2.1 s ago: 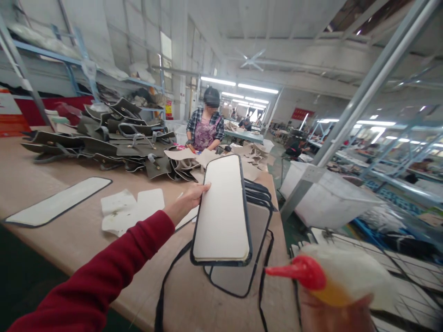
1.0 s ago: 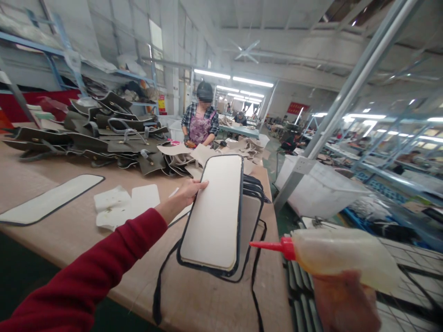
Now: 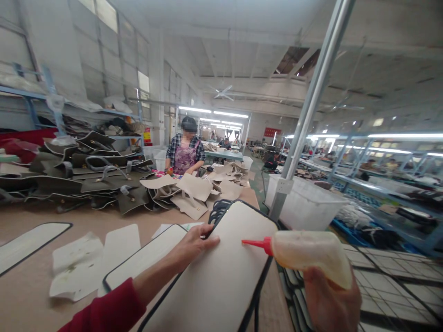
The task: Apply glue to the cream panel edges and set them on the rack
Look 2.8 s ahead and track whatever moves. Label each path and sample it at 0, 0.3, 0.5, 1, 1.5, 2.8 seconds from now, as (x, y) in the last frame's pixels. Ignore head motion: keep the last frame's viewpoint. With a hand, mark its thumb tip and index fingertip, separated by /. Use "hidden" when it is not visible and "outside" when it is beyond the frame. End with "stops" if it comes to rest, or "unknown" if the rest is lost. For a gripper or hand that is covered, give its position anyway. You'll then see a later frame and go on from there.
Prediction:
glue squeeze bottle with red nozzle: (306, 253) (303, 263) (280, 300) (317, 260) (309, 262) (339, 272)
cream panel with dark trim: (218, 272) (221, 279) (219, 277) (232, 273) (226, 277) (202, 262)
left hand: (225, 241)/(227, 235) (223, 251)/(232, 240) (221, 250)/(229, 239) (228, 250)/(235, 237) (224, 248)/(231, 234) (197, 240)/(207, 227)
right hand: (307, 260)/(321, 243) (299, 280)/(318, 262) (290, 300)/(302, 274) (315, 280)/(328, 265) (309, 278)/(322, 263) (353, 280)/(347, 253)

